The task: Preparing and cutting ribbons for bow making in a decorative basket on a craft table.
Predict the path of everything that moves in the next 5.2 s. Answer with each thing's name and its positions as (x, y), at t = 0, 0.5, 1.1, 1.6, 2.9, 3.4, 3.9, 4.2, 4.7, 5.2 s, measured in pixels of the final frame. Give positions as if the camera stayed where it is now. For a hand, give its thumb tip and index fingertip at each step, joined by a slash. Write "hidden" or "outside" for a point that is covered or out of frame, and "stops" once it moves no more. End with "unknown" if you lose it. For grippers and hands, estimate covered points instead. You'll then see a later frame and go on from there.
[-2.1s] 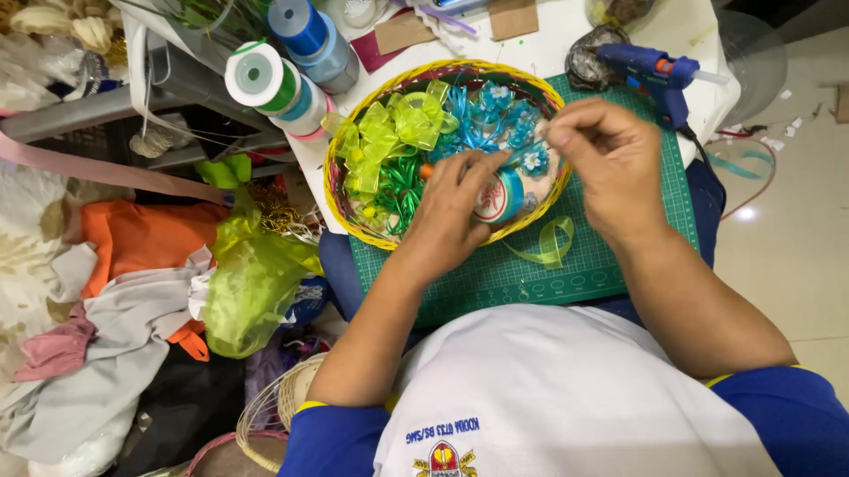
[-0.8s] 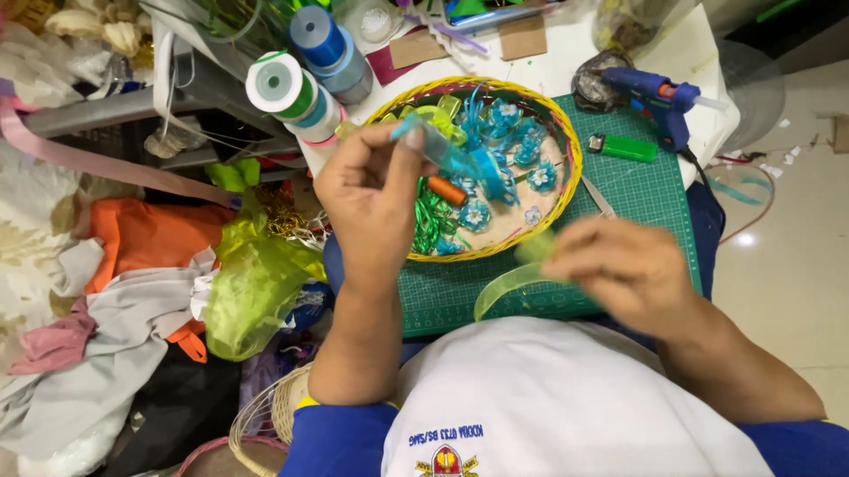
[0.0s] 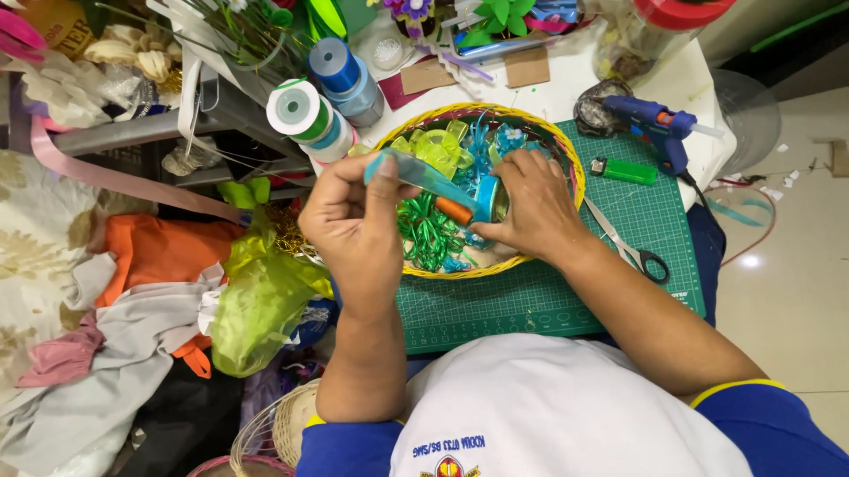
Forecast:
sheer green ribbon strip: (534, 210) (534, 200) (512, 228) (515, 224) (506, 202) (504, 270) (497, 298) (490, 307) (481, 302) (477, 273)
sheer blue ribbon strip: (422, 176) (402, 193) (487, 205) (496, 202) hidden (508, 289) (501, 310) (492, 313) (482, 305) (478, 275)
left hand: (386, 160)/(391, 157) (387, 174)/(386, 172) (488, 214)/(498, 209) (504, 222)/(509, 227) (495, 266)/(535, 243) (498, 258)/(539, 255) (488, 232)/(516, 234) (475, 219)/(500, 220) (461, 204)/(478, 206) (461, 175)/(483, 175)
right hand: (476, 227)/(495, 177) (500, 221)/(515, 184) (511, 244)/(507, 215) (510, 248)/(514, 190) (508, 193)/(506, 185) (527, 338)/(511, 334) (522, 382)/(509, 378) (515, 395)/(505, 393) (512, 406)/(505, 404) (513, 403)/(505, 399)

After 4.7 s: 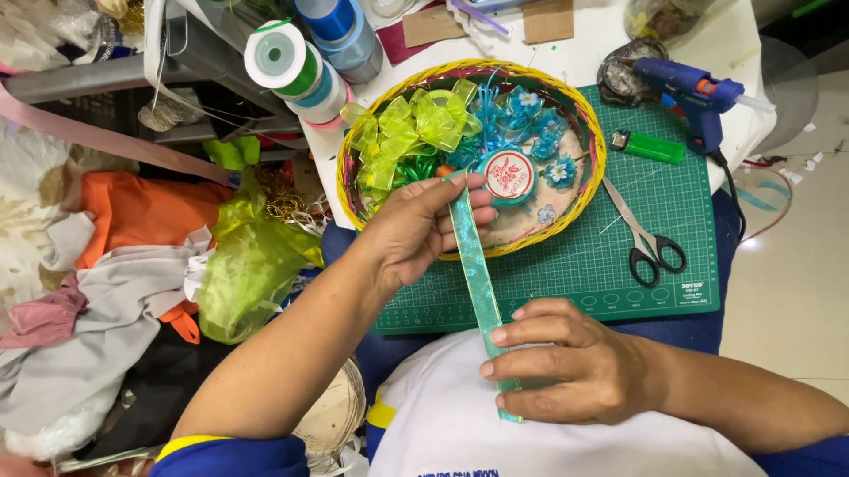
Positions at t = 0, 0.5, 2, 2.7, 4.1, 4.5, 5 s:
sheer green ribbon strip: (480, 291) (478, 262) (475, 274) (490, 275) (487, 272) (474, 279) (447, 270)
black-handled scissors: (643, 240) (643, 240) (643, 240) (643, 240) (645, 235) (663, 240) (598, 310)
sheer blue ribbon strip: (482, 294) (479, 264) (456, 238) (456, 277) (456, 264) (453, 265) (450, 266)
left hand: (464, 180)/(483, 182) (465, 148)/(491, 149) (476, 241)/(482, 255) (476, 259)/(476, 272) (479, 245)/(460, 265) (485, 248)/(490, 260) (482, 246)/(488, 261)
right hand: (509, 408)/(501, 405) (510, 406)/(501, 399) (601, 223)/(600, 226) outside (654, 249)/(673, 237) (684, 277)/(688, 262) (606, 362)/(583, 328)

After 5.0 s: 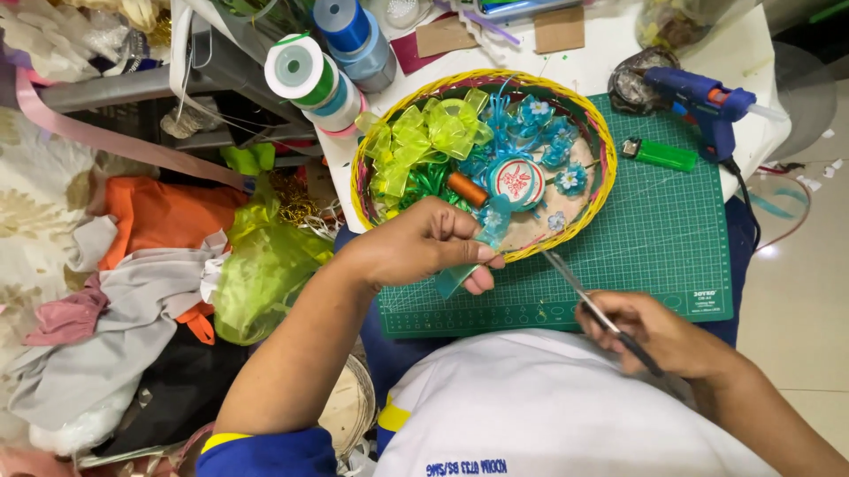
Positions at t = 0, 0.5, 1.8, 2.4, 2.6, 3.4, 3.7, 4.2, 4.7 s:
blue ribbon spool: (516, 183) (516, 183) (516, 183) (517, 181) (511, 186) (523, 199) stops
sheer green ribbon strip: (455, 278) (457, 284) (452, 231) (447, 214) (451, 211) hidden hidden hidden hidden
black-handled scissors: (604, 319) (562, 310) (640, 249) (627, 222) stops
sheer blue ribbon strip: (458, 274) (461, 279) (433, 196) (462, 158) (464, 132) (535, 153) (621, 96) (566, 139) (595, 159)
left hand: (489, 255)/(495, 269) (495, 260)/(499, 273) (452, 126)/(453, 123) (476, 118)/(469, 125) (464, 119)/(478, 119) (521, 190)/(531, 186) (550, 182)/(514, 114) (573, 175)/(538, 136) (540, 185)/(560, 156)
right hand: (612, 371)/(589, 337) (559, 345)/(562, 330) (632, 286)/(666, 293) (506, 193)/(519, 170) (517, 182)/(518, 175) (537, 165)/(530, 155) (603, 110)/(606, 106) (561, 164)/(552, 147) (620, 194)/(599, 190)

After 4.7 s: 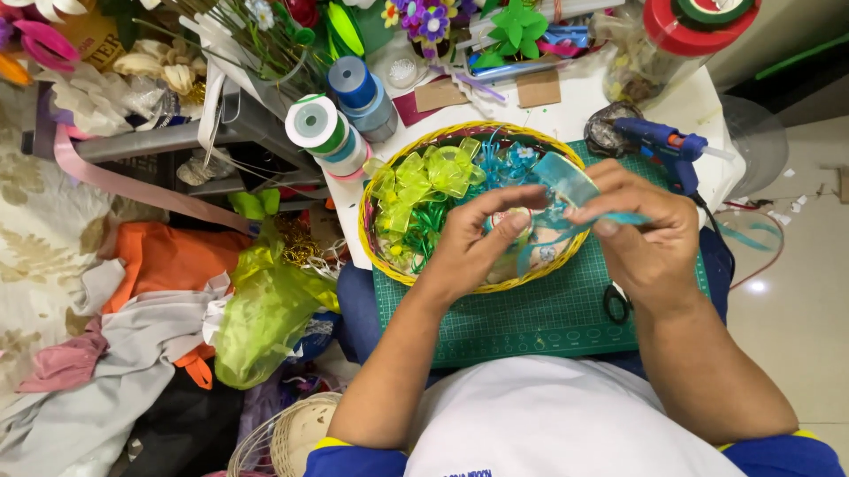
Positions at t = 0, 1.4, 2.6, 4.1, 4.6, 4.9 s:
sheer blue ribbon strip: (570, 192) (530, 266) (532, 248) (507, 304) (497, 298) (492, 293)
left hand: (527, 217)/(542, 193) (528, 204)/(521, 194) (517, 230)/(495, 193) (490, 222)/(528, 223) (481, 209)/(516, 213) (467, 195)/(501, 198)
right hand: (593, 220)/(576, 218) (530, 236)/(534, 223) (532, 194)/(529, 184) (535, 398)/(517, 396) (527, 404)/(515, 402) (522, 411)/(517, 409)

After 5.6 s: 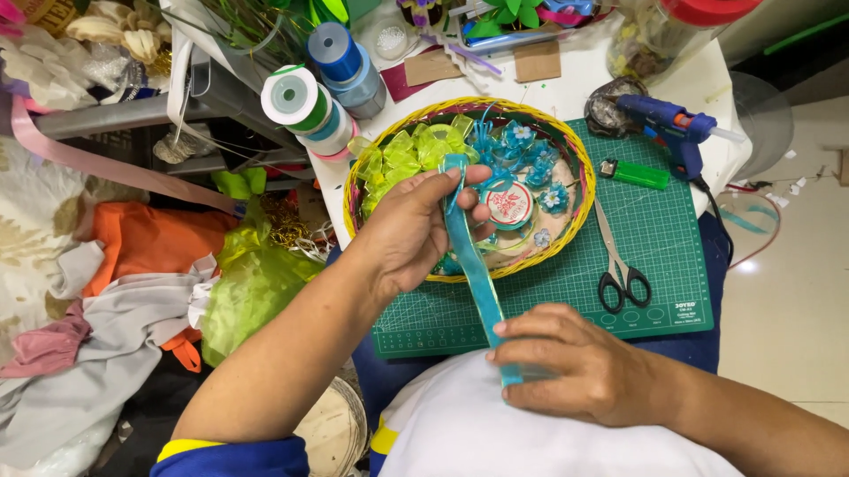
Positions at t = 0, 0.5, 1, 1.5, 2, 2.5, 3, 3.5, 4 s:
black-handled scissors: (617, 266) (617, 266) (639, 272) (600, 324) (562, 314) (560, 313) (556, 310) (592, 326) (582, 298)
sheer blue ribbon strip: (478, 276) (477, 273) (453, 272) (462, 273) (462, 273) (463, 278) (464, 279) (433, 249) (454, 159)
left hand: (458, 171)/(486, 173) (500, 246)/(524, 272) (478, 242)/(499, 264) (488, 250)/(506, 276) (490, 247)/(510, 273) (495, 255)/(512, 278) (495, 258)/(514, 281) (460, 213)/(478, 226) (487, 113)/(488, 101)
right hand: (516, 403)/(509, 393) (596, 265)/(590, 253) (647, 304)/(665, 293) (613, 373)/(588, 347) (581, 354)/(564, 341) (573, 346)/(559, 340) (559, 336)/(564, 340) (618, 347)/(629, 342) (585, 263)/(589, 246)

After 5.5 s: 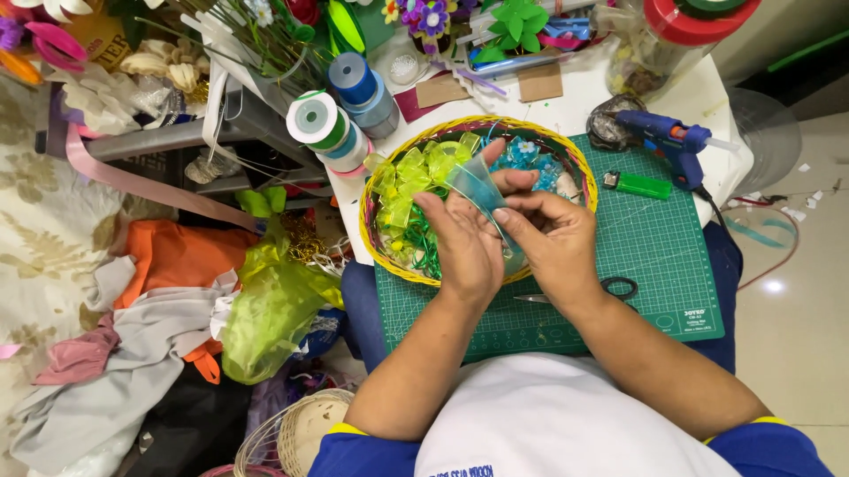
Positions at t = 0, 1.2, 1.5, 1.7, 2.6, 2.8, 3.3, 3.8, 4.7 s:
sheer blue ribbon strip: (480, 189) (476, 176) (450, 130) (421, 121) (416, 200) (433, 205) (425, 211) (479, 235) (490, 244)
left hand: (410, 198)/(495, 144) (485, 137)/(522, 110) (431, 71)/(491, 54) (372, 53)/(424, 28) (325, 181)/(346, 147) (338, 192)/(359, 156) (325, 198)/(341, 165) (473, 231)/(472, 188) (498, 244)/(492, 242)
right hand: (494, 209)/(498, 201) (495, 174)/(461, 151) (472, 169)/(457, 187) (471, 178)/(457, 191) (520, 216)/(518, 209) (537, 216)/(536, 209) (532, 222)/(534, 217) (522, 241)/(523, 236) (623, 306)/(623, 281)

